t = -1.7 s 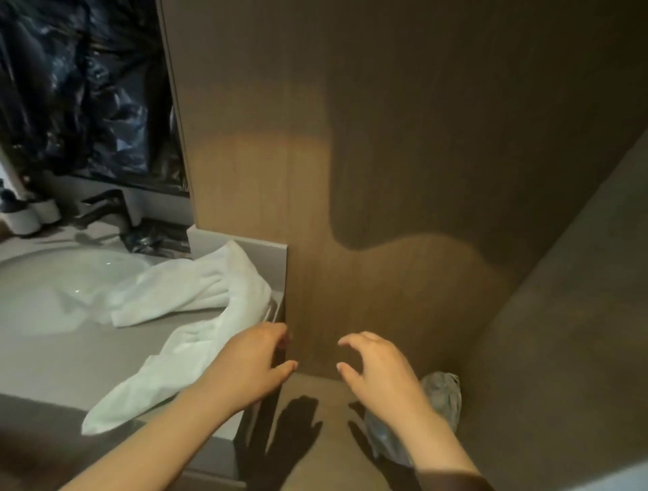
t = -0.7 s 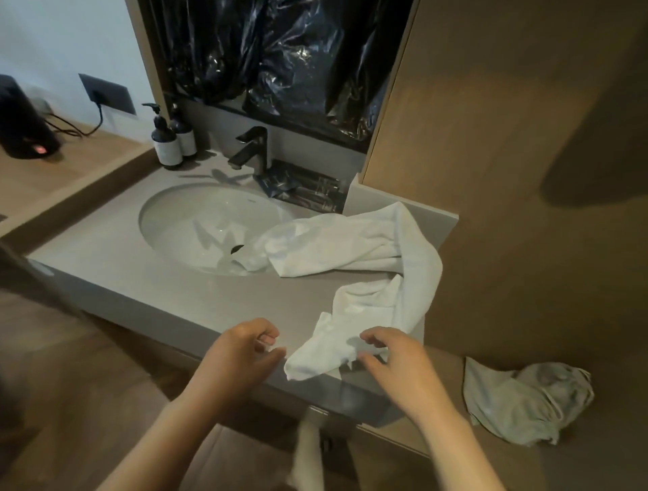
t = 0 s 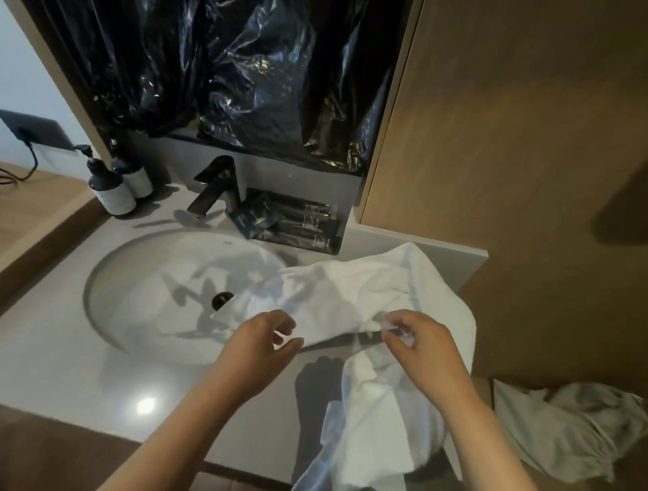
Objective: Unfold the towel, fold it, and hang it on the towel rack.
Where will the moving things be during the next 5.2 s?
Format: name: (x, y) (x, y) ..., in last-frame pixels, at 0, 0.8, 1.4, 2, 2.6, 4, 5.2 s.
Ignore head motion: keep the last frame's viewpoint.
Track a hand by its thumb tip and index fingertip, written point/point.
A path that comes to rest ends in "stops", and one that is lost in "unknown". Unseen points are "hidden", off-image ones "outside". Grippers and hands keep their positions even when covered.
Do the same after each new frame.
white hand towel: (380, 294) (380, 294) (376, 296) (386, 315) (396, 280) (327, 326) (294, 287)
second white towel: (370, 395) (370, 395) (370, 395) (383, 393) (380, 374) (250, 212) (250, 212)
left hand: (302, 334)/(295, 326) (342, 308)/(331, 283) (323, 296)/(312, 302) (306, 286)/(286, 297) (321, 234)/(314, 249) (264, 319)/(250, 315) (266, 203)/(268, 207)
right hand: (383, 330)/(381, 314) (432, 351)/(467, 327) (394, 322)/(416, 292) (459, 320)/(466, 299) (506, 262)/(494, 270) (362, 308)/(360, 296) (311, 231)/(318, 244)

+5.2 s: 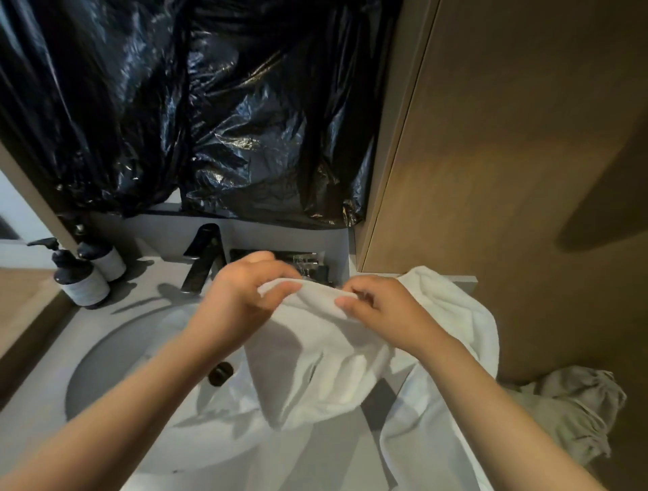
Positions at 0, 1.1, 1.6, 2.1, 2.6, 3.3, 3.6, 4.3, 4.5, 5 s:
white hand towel: (324, 354) (414, 195) (409, 206) (431, 235) (419, 244) (458, 225) (462, 235) (471, 250) (474, 241) (420, 239)
left hand: (294, 282)/(297, 285) (283, 38)/(286, 47) (303, 55)/(309, 55) (475, 97)/(478, 33) (389, 33)/(377, 68) (367, 36)/(348, 5) (472, 54)/outside (501, 62)/(502, 91) (463, 33)/(473, 60) (357, 26)/(368, 55)
right hand: (337, 298)/(346, 309) (554, 30)/(549, 54) (524, 44)/(524, 57) (490, 13)/(497, 75) (511, 96)/(543, 153) outside/(585, 48) outside/(550, 52) outside/(545, 43) (557, 40)/(551, 98) (520, 176)/(525, 206)

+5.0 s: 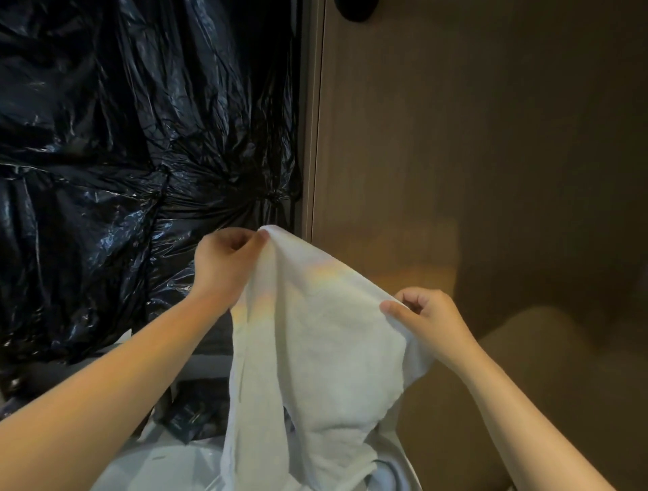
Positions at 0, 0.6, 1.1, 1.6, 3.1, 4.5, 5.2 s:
white hand towel: (319, 354) (334, 339) (322, 401) outside outside (289, 454) (285, 415)
left hand: (260, 228)/(268, 243) (252, 236)/(259, 253) (308, 290)/(312, 301) (306, 436)/(291, 431) (284, 439)/(287, 433) (236, 329)/(239, 321) (227, 297)/(227, 289)
right hand: (379, 301)/(388, 320) (429, 258)/(425, 267) (372, 297)/(386, 323) (368, 429)/(364, 447) (302, 428)/(299, 442) (338, 387)/(362, 413) (372, 357)/(404, 375)

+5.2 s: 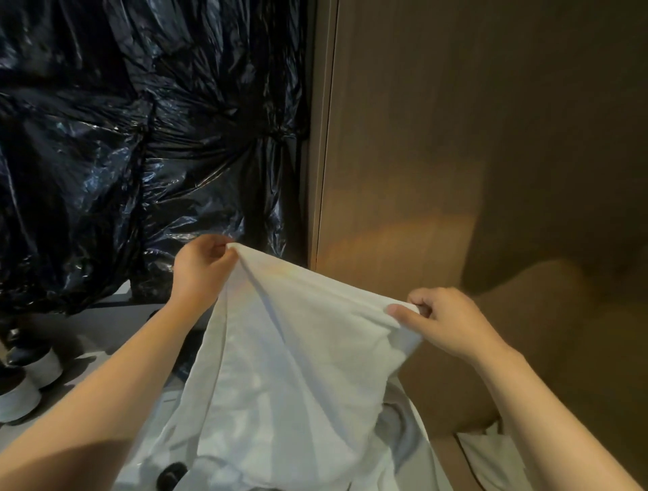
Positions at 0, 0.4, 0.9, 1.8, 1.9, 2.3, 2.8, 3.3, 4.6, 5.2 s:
white hand towel: (299, 364) (312, 336) (339, 280) (330, 293) (330, 295) (339, 344) (335, 384) (333, 397) (377, 315) (384, 302)
left hand: (231, 246)/(230, 238) (225, 218)/(229, 212) (233, 192)/(234, 188) (243, 181)/(248, 174) (252, 184)/(259, 174) (321, 232)/(322, 217) (336, 284)/(332, 276) (335, 315)/(327, 304) (312, 289)/(310, 299) (288, 268)/(279, 281)
right hand: (390, 308)/(420, 326) (423, 265)/(454, 289) (464, 175)/(468, 178) (453, 215)/(466, 221) (456, 223)/(463, 224) (380, 248)/(380, 223) (352, 295)/(343, 283) (347, 298)/(345, 302) (449, 151)/(439, 169) (487, 141)/(472, 163)

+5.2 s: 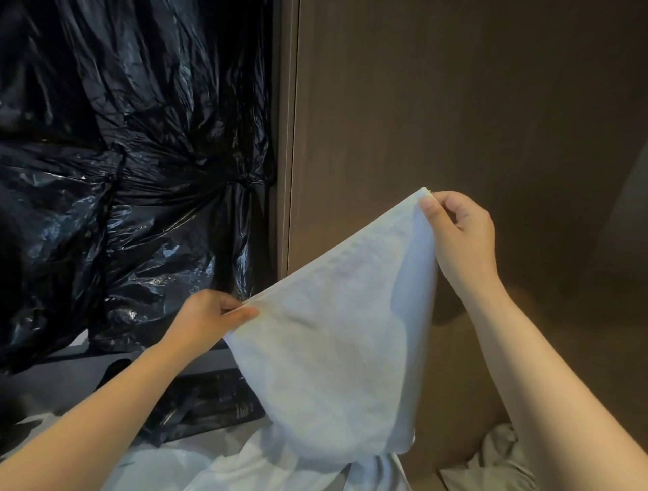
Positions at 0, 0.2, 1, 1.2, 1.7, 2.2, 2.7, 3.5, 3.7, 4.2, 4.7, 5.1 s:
white hand towel: (349, 339) (351, 332) (333, 341) (307, 381) (306, 424) (307, 441) (316, 435) (355, 347) (365, 327) (347, 301) (342, 320) (334, 381)
left hand: (257, 309)/(248, 324) (245, 309)/(240, 313) (229, 237)/(234, 240) (275, 261)/(281, 262) (313, 327)/(316, 306) (303, 362)/(294, 343) (320, 375)/(315, 374) (258, 342)/(247, 366) (244, 292)/(237, 316) (231, 204)/(222, 215) (219, 198)/(213, 209) (238, 255)/(231, 262)
right hand: (428, 192)/(418, 210) (442, 187)/(430, 203) (462, 241)/(456, 252) (415, 271)/(419, 260) (332, 328)/(320, 323) (327, 332)/(316, 334) (345, 311)/(335, 314) (432, 211)/(417, 216) (450, 193)/(434, 196) (477, 183)/(464, 190) (473, 199)/(465, 211) (449, 259)/(449, 272)

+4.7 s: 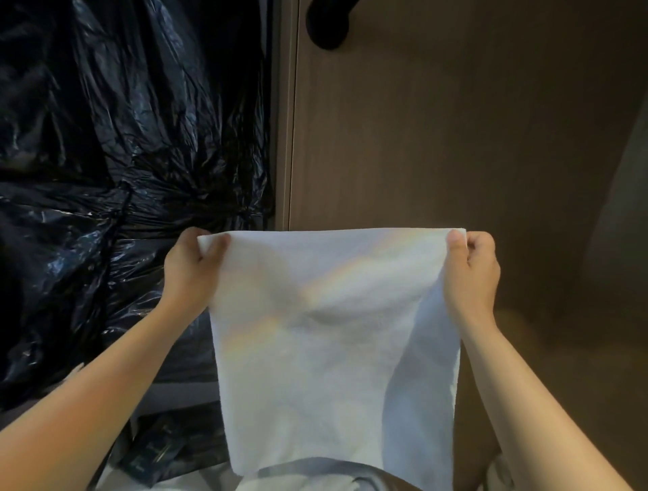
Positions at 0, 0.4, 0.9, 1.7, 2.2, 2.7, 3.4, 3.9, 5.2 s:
white hand towel: (339, 349) (333, 411) (332, 478) outside outside outside outside outside (296, 488)
left hand: (221, 233)/(215, 243) (238, 286)/(231, 292) (250, 364)/(248, 374) (299, 411)/(305, 407) (309, 426)/(315, 417) (305, 421)/(318, 409) (308, 428)/(310, 393) (306, 429)/(308, 398) (261, 386)/(265, 357)
right hand: (458, 232)/(452, 242) (440, 286)/(441, 299) (422, 363)/(423, 382) (350, 405)/(351, 415) (332, 427)/(328, 431) (317, 426)/(328, 414) (319, 409)/(335, 412) (323, 410)/(326, 411) (367, 391)/(377, 401)

